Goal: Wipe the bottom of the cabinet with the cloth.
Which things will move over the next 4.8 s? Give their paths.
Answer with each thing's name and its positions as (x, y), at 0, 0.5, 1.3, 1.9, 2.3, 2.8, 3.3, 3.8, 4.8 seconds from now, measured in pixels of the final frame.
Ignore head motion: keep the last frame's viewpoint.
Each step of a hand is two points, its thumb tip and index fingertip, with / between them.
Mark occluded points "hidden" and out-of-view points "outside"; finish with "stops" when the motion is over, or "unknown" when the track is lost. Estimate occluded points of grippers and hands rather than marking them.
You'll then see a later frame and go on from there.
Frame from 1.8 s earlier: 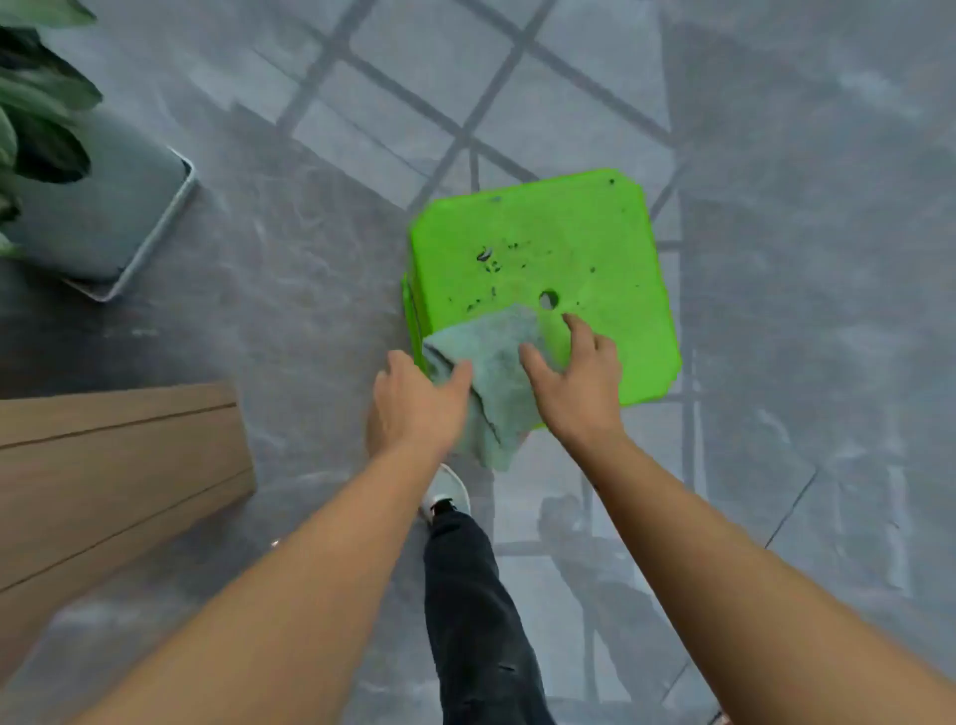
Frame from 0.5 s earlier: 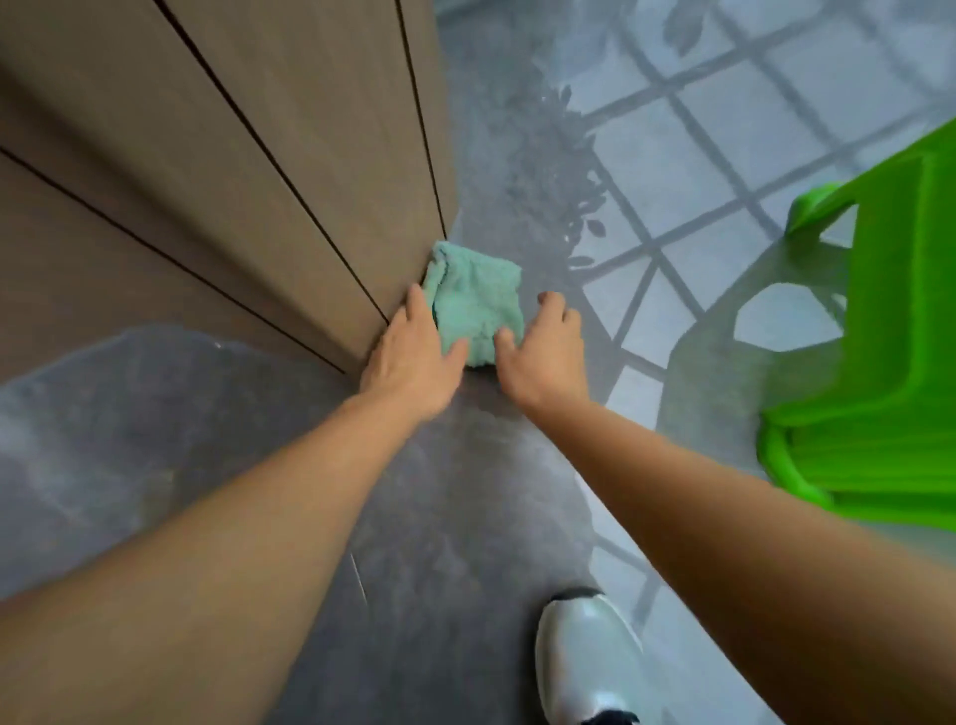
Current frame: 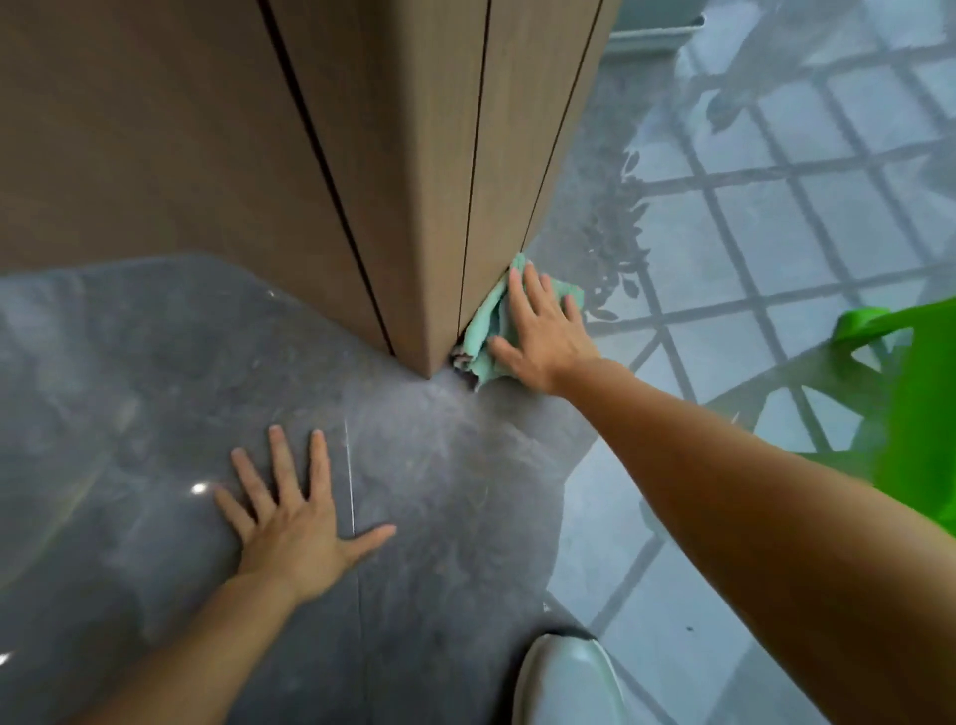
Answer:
green and pink cleaning cloth: (511, 321) (460, 394) (496, 356) (514, 343) (534, 342) (581, 323) (551, 261) (504, 316) (509, 307)
right hand: (490, 336)/(515, 271) (435, 408)/(462, 367) (481, 368)/(492, 312) (537, 356)/(528, 329) (461, 372)/(483, 318) (533, 331)/(596, 306) (483, 314)/(575, 233) (456, 367)/(520, 278) (449, 380)/(508, 283)

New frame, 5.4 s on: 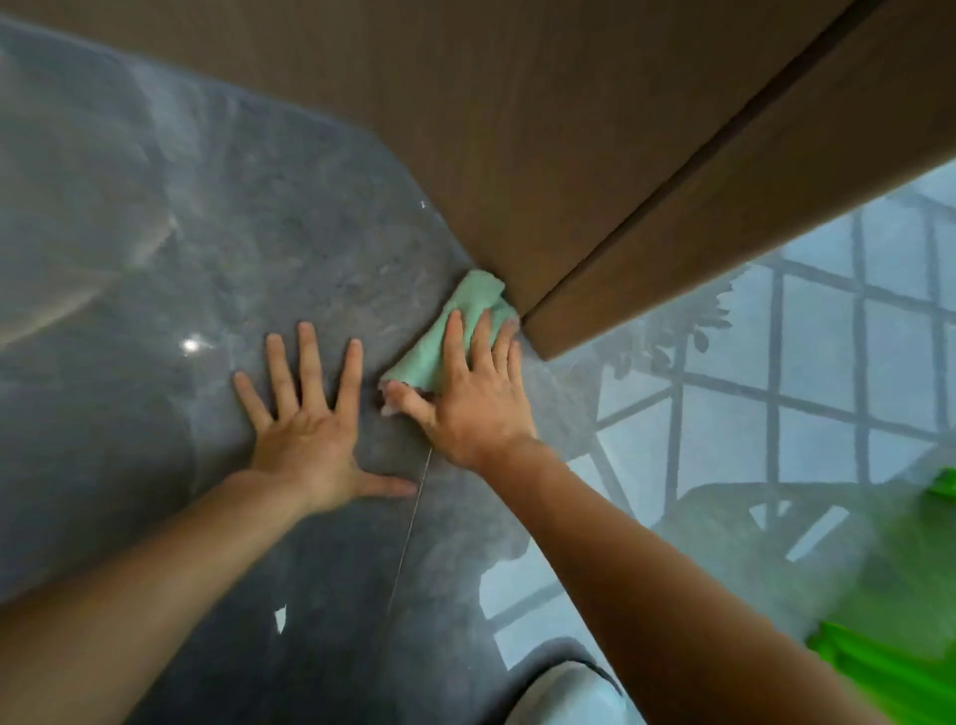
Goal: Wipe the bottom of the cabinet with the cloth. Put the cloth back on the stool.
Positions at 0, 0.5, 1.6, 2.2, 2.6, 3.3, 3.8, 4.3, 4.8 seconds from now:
green and pink cleaning cloth: (448, 338) (335, 185) (462, 354) (556, 376) (649, 343) (648, 316) (565, 492) (746, 651) outside
left hand: (424, 485)/(349, 335) (414, 483)/(340, 336) (415, 483)/(336, 335) (457, 477)/(391, 342) (534, 501)/(476, 360) (539, 500)/(484, 356) (558, 525)/(570, 472) (721, 622)/(730, 592) outside
right hand: (388, 382)/(460, 310) (314, 230)/(341, 156) (439, 402)/(453, 323) (546, 446)/(507, 413) (662, 382)/(653, 343) (627, 336)/(669, 310) (584, 496)/(607, 433) (749, 686)/(817, 705) outside

